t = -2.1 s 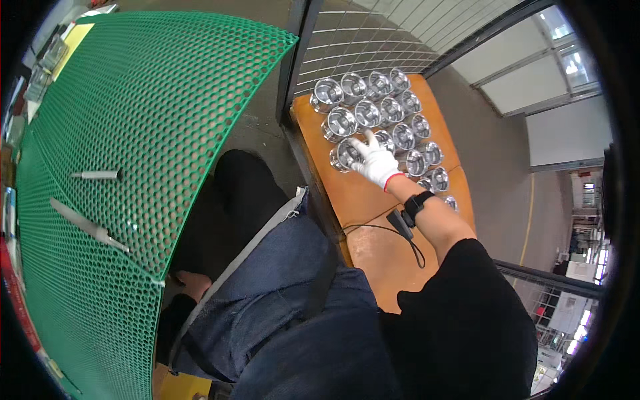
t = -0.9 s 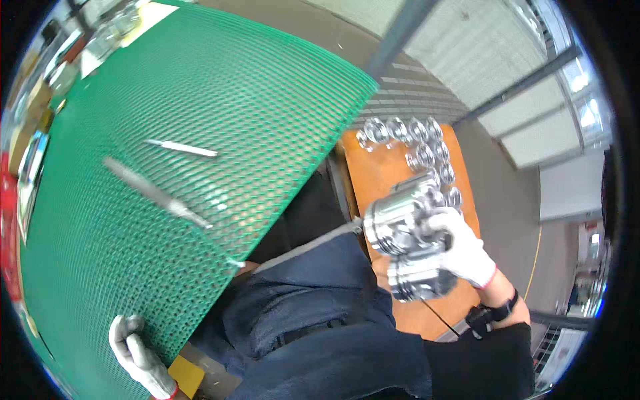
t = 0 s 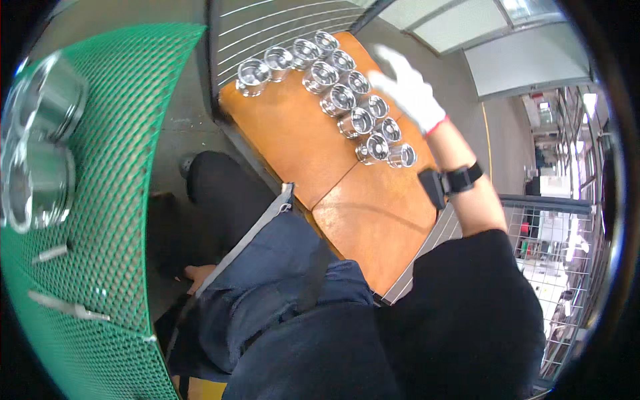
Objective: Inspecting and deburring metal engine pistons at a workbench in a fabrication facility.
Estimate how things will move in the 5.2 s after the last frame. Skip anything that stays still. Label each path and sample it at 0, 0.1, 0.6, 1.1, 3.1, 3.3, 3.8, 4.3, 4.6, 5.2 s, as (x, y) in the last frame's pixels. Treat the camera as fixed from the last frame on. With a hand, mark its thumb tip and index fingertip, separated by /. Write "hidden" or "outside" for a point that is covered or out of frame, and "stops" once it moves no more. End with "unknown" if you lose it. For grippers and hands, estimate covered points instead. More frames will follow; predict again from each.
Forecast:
shiny metal piston: (373, 149) (373, 149) (373, 149) (372, 151) (113, 386) (113, 386) (113, 388) outside outside outside
shiny metal piston: (357, 122) (357, 122) (357, 122) (358, 123) (91, 388) stops
shiny metal piston: (388, 130) (388, 130) (388, 130) (390, 128) (69, 359) stops
small metal deburring tool: (52, 253) (52, 253) (52, 253) (52, 253) (52, 253) (41, 246) (69, 307) (112, 350) (136, 368) (177, 391)
left hand: outside outside outside/(113, 399) outside outside outside outside/(108, 399) outside outside outside
right hand: (367, 80)/(375, 52) (386, 128)/(397, 108) (380, 144)/(394, 135) (364, 145)/(353, 123) unknown

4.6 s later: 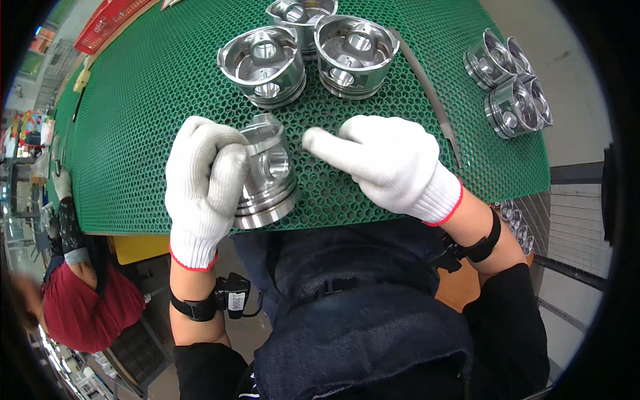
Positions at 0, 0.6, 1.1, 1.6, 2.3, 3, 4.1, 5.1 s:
shiny metal piston: (260, 172) (269, 211) (269, 173) (277, 183) (354, 193) (283, 155) (360, 167) (96, 149)
small metal deburring tool: (395, 172) (335, 215) (354, 202) (374, 189) (382, 193) (424, 205) (357, 213) (397, 181)
left hand: (239, 151)/(239, 143) (302, 264)/(279, 240) (297, 229)/(267, 194) (246, 227)/(238, 191) (328, 190)/(357, 148) (288, 155)/(232, 111) (338, 152)/(354, 123) (235, 102)/(231, 64)
right hand: (350, 154)/(317, 136) (357, 209)/(338, 203) (416, 163)/(388, 139) (391, 197)/(368, 193) (391, 204)/(381, 189) (423, 220)/(411, 209) (376, 208)/(369, 197) (410, 189)/(393, 167)

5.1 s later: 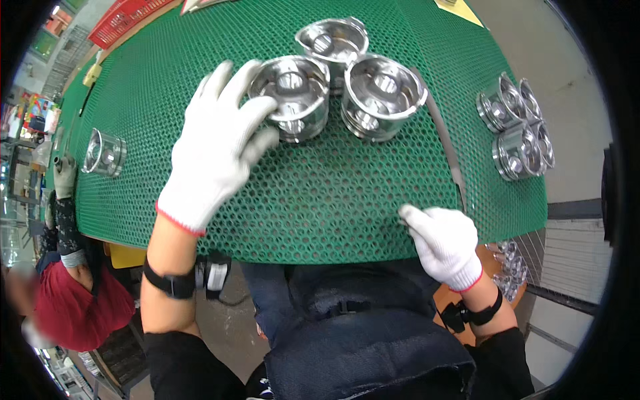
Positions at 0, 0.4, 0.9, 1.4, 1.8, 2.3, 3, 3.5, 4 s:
shiny metal piston: (290, 97) (285, 212) (312, 227) (312, 256) (308, 220) (327, 195) (373, 238) (375, 206) (292, 207)
small metal deburring tool: (405, 222) (424, 203) (392, 241) (361, 273) (413, 254) (369, 214) (410, 250) hidden hidden
left hand: (257, 132)/(257, 94) (262, 176)/(260, 166) (289, 207)/(291, 196) (325, 303)/(329, 286) (335, 298)/(301, 252) (345, 249)/(334, 235) (348, 225)/(380, 190) (359, 175)/(373, 156) (298, 250)/(208, 178)
right hand: (416, 230)/(402, 209) (436, 218)/(417, 186) (412, 214)/(390, 188) (391, 267)/(375, 255) (428, 261)/(407, 246) (392, 227)/(378, 212) (421, 256)/(404, 237) (402, 245)/(389, 231) (408, 286)/(390, 273)

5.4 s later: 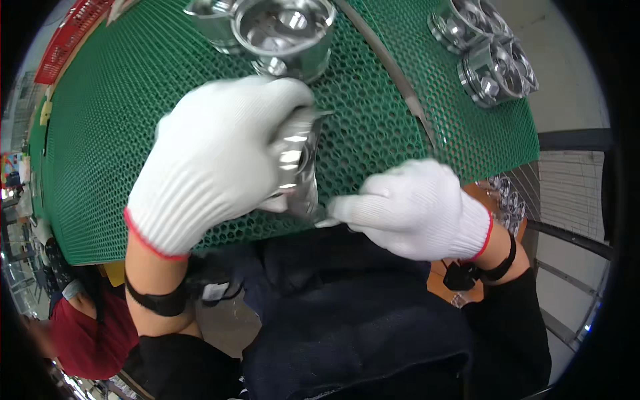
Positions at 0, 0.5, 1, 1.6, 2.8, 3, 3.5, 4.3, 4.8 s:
shiny metal piston: (287, 163) (68, 172) (68, 172) (68, 172) hidden hidden hidden hidden hidden
shiny metal piston: (285, 36) (285, 36) (206, 177) (228, 211) (237, 182) (273, 191) (269, 155) (247, 192) (291, 189)
small metal deburring tool: (331, 222) (360, 197) (353, 155) (311, 199) (383, 184) (355, 199) (292, 192) (383, 210) (326, 180)
left hand: (254, 132)/(271, 96) (156, 119)/(151, 62) (184, 166)/(181, 151) (267, 262)/(242, 237) (239, 162)/(237, 110) (260, 174)/(277, 133) (257, 131)/(269, 101) (219, 215)/(182, 161) (274, 178)/(295, 129)
right hand: (364, 215)/(342, 206) (371, 206)/(356, 189) (369, 174)/(335, 137) (327, 206)/(305, 195) (390, 186)/(358, 176) (364, 205)/(340, 188) (324, 197)/(305, 181) (383, 220)/(354, 209) (341, 196)/(324, 175)

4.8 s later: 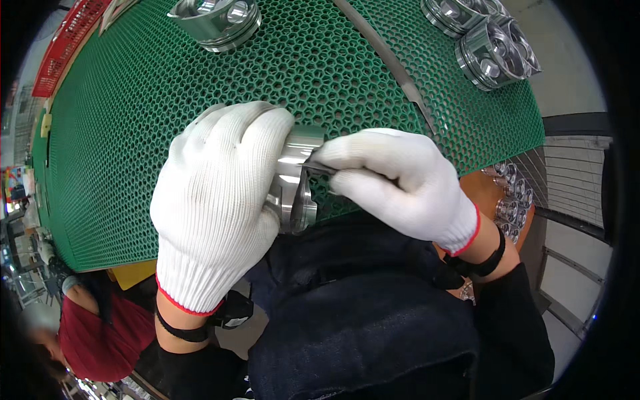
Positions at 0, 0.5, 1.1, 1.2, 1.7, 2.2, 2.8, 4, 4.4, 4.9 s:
shiny metal piston: (287, 180) (285, 149) (181, 177) (182, 177) (186, 208) (195, 210) (133, 163) (43, 214) hidden hidden
shiny metal piston: (217, 22) (217, 22) (217, 22) (217, 22) (217, 22) (217, 22) (217, 22) (207, 193) (230, 219) (217, 221)
small metal deburring tool: (323, 169) (330, 200) (368, 149) (368, 151) (308, 180) (280, 219) (349, 146) (257, 163) (319, 192) (391, 226)
left hand: (269, 169)/(287, 118) (258, 122)/(276, 91) (212, 282)/(201, 227) (206, 236)/(191, 185) (249, 250)/(194, 205) (272, 253)/(219, 237) (136, 200)/(115, 193) (201, 185)/(192, 175) (279, 273)/(263, 249) (255, 275)/(208, 258)
right hand: (340, 185)/(321, 165) (364, 194)/(345, 183) (381, 156)/(360, 137) (381, 157)/(360, 138) (334, 179)/(304, 167) (316, 217)/(302, 212) (372, 153)/(359, 140) (309, 156)/(277, 136) (333, 196)/(299, 186) (355, 175)/(328, 181)

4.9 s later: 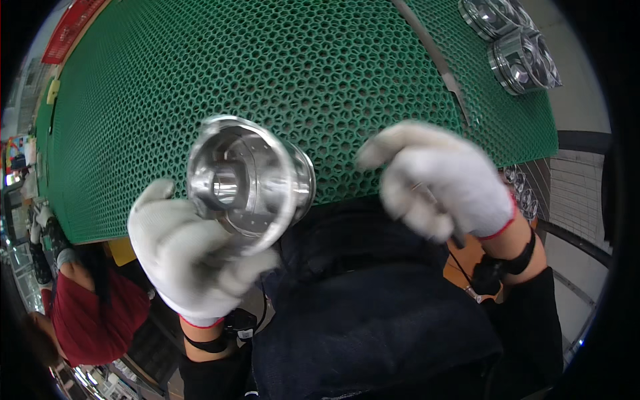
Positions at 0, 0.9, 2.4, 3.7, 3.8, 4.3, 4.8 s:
shiny metal piston: (250, 183) (262, 137) (329, 151) (332, 166) (340, 162) (325, 128) (231, 138)
small metal deburring tool: (435, 208) (349, 125) (377, 143) (413, 179) (395, 167) (378, 184) (399, 187)
left hand: (285, 251)/(232, 227) (312, 189)/(294, 163) (331, 120)/(348, 77) (329, 150)/(355, 88) (335, 146)/(370, 97) (326, 92)/(344, 66) (219, 199)/(170, 131)
right hand: (408, 150)/(370, 156) (391, 127)/(365, 112) (385, 163)/(396, 164) (413, 186)/(396, 199) (404, 176)/(398, 189) (390, 184)/(411, 176) (402, 195)/(407, 188)

